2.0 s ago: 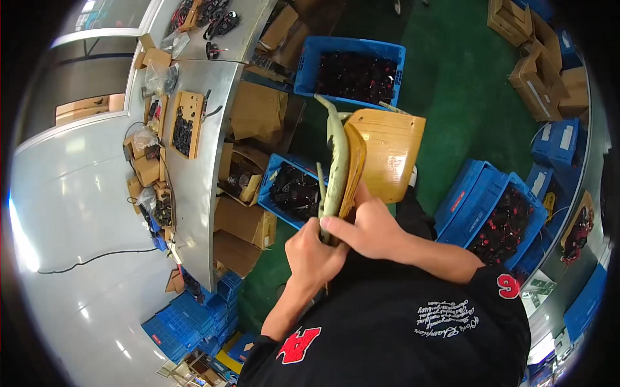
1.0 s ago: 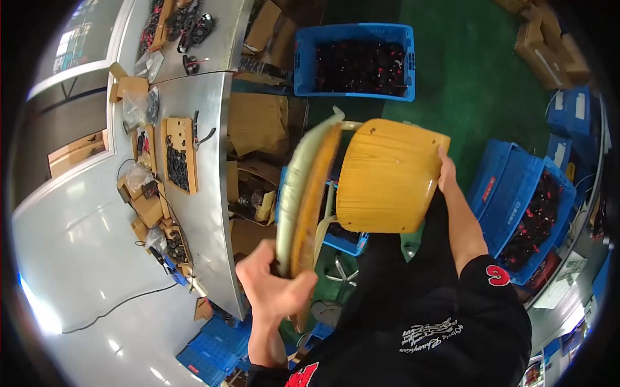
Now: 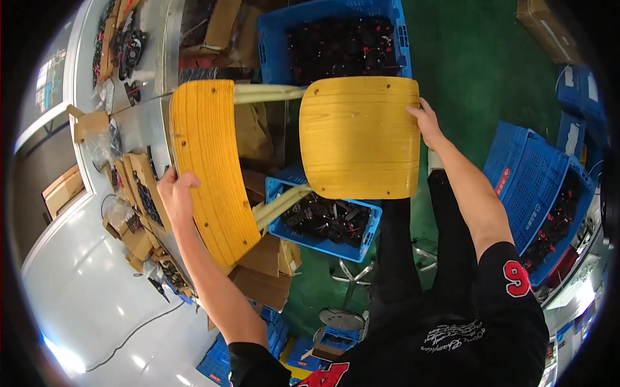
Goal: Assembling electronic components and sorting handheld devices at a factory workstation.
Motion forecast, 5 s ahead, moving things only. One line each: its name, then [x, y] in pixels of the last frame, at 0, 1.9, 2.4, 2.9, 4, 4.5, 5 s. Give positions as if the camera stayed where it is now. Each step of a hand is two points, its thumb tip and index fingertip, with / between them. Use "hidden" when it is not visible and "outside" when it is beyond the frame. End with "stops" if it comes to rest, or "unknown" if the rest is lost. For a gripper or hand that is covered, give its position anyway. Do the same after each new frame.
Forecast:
yellow wooden chair: [308, 150] [297, 157] stops
left hand: [192, 175]/[191, 176] [328, 79]/[334, 85] outside outside outside unknown
right hand: [410, 106]/[415, 97] [520, 15]/[518, 18] unknown

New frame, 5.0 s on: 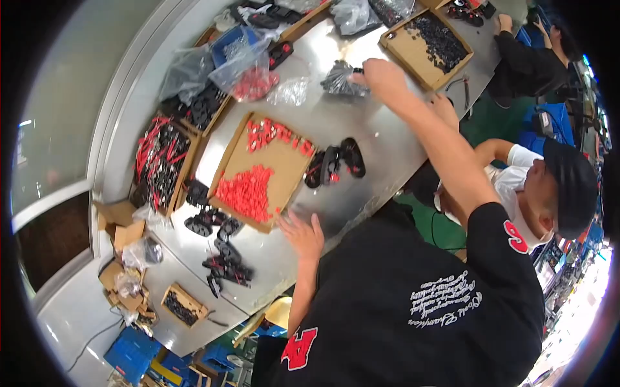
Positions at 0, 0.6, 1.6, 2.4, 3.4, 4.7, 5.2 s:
clear plastic bag of small black parts: [344, 80] [311, 236] [313, 222] [319, 220] [326, 202] [408, 61] [404, 61]
left hand: [317, 216]/[289, 208] [323, 208]/[322, 186] unknown
right hand: [355, 79]/[374, 78] [331, 240]/[328, 206] [325, 232]/[322, 211] [332, 232]/[328, 200] [362, 188]/[350, 178] [421, 49]/[407, 47] [412, 63]/[403, 61]

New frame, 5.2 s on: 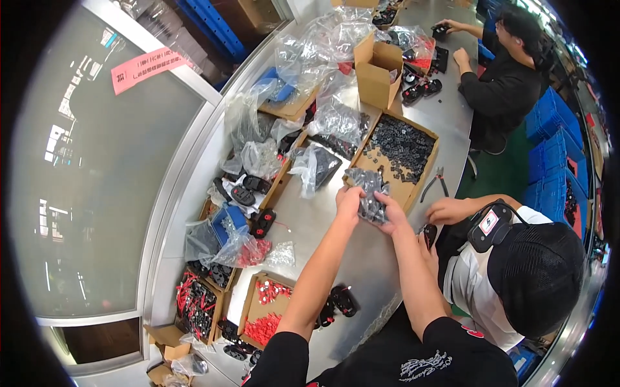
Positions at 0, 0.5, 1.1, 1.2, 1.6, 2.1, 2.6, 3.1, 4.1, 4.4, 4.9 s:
clear plastic bag of small black parts: [369, 195] [369, 197] [373, 191] [367, 191] [374, 194] [364, 193] [360, 194] [361, 194] [372, 199] [344, 222] [320, 278]
left hand: [361, 189]/[362, 182] [365, 170]/[362, 175] [356, 175]/[351, 177] [352, 173]/[348, 176] [364, 174]/[362, 178] [360, 173]/[357, 176] [351, 175]/[347, 174] [355, 172]/[357, 173] [360, 189]/[366, 180] [321, 219]/[327, 210] [301, 269]/[307, 256]
right hand: [380, 190]/[372, 190] [382, 187]/[373, 191] [386, 183]/[378, 186] [386, 185]/[378, 186] [386, 183]/[375, 183] [378, 185]/[369, 184] [370, 182]/[363, 182] [372, 188]/[364, 187] [378, 202]/[378, 194] [355, 231]/[358, 203] [329, 292]/[329, 257]

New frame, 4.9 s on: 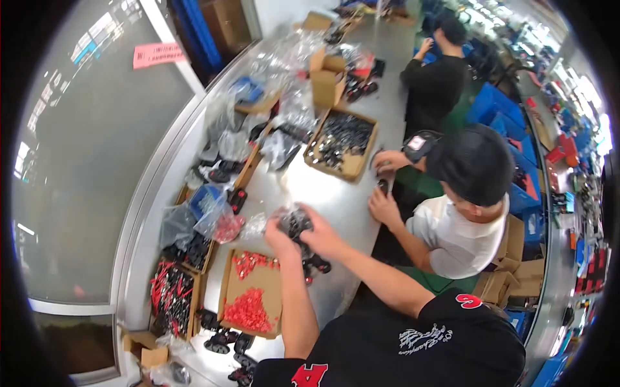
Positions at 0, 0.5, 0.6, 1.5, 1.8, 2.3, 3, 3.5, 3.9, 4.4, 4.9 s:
clear plastic bag of small black parts: [294, 225] [298, 290] [314, 298] outside outside outside outside outside outside outside outside
left hand: [277, 220]/[281, 209] [282, 294]/[287, 284] [295, 304]/[300, 295] outside outside outside outside outside outside outside outside
right hand: [305, 235]/[300, 204] [316, 304]/[301, 279] [329, 311]/[311, 289] outside outside outside outside outside outside outside outside

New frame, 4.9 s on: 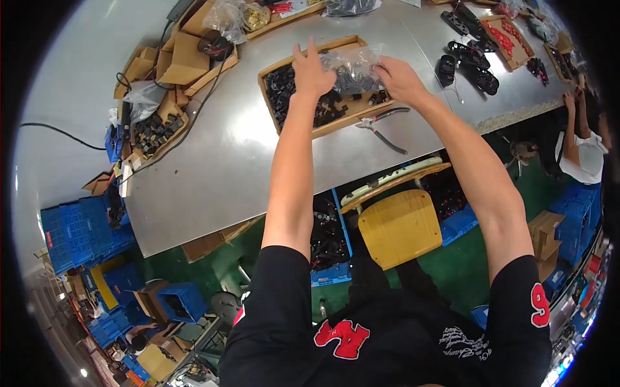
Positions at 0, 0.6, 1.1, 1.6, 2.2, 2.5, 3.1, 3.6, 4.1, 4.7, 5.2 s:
clear plastic bag of small black parts: [353, 73] [360, 66] [364, 68] [369, 63] [370, 69] [368, 69] [370, 70] [369, 71] [362, 59] [361, 60] [395, 203]
left hand: [330, 64]/[319, 48] [331, 64]/[328, 69] [332, 69]/[331, 71] [364, 82]/[367, 85] [357, 73]/[353, 76] [354, 73]/[348, 72] [348, 64]/[356, 69] [349, 56]/[345, 56] [346, 64]/[342, 65] [338, 71]/[345, 74] [387, 207]/[383, 199]
right hand: [379, 64]/[381, 65] [378, 36]/[381, 37] [377, 42]/[380, 44] [382, 33]/[382, 41] [386, 53]/[390, 56] [395, 52]/[398, 53] [397, 60]/[393, 54] [406, 60]/[403, 54] [403, 43]/[403, 39] [395, 37]/[395, 30] [403, 177]/[395, 176]

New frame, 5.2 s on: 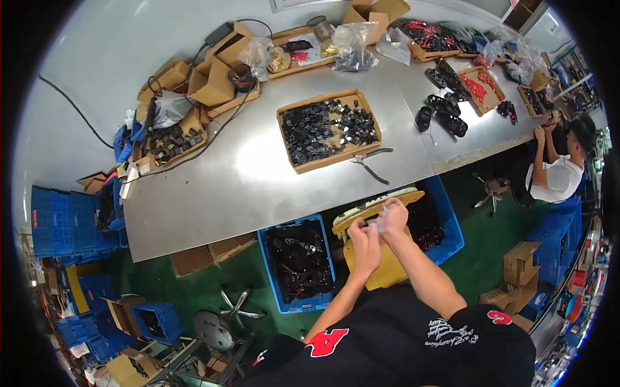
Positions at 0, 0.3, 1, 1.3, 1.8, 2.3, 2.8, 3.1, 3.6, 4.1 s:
yellow wooden chair: [378, 237] [378, 237] [378, 237] [378, 237] [387, 237] [405, 284] [478, 339] [502, 330] [474, 349] [450, 328]
clear plastic bag of small black parts: [379, 223] [373, 175] [354, 83] [321, 60] stops
left hand: [373, 224]/[369, 219] [328, 217]/[327, 215] [305, 246]/[307, 252] [300, 278]/[302, 284] [315, 310]/[316, 315] [311, 314]/[313, 317] [309, 336]/[312, 335] [312, 322]/[313, 323] [300, 278]/[299, 283] [312, 235]/[305, 241]
right hand: [385, 203]/[379, 202] [325, 220]/[317, 226] [365, 91]/[344, 95] [353, 192]/[355, 185] [382, 215]/[378, 208] [421, 278]/[416, 272] [525, 327]/[535, 325] [546, 342]/[553, 333] [513, 355]/[517, 360] [495, 338]/[499, 344]

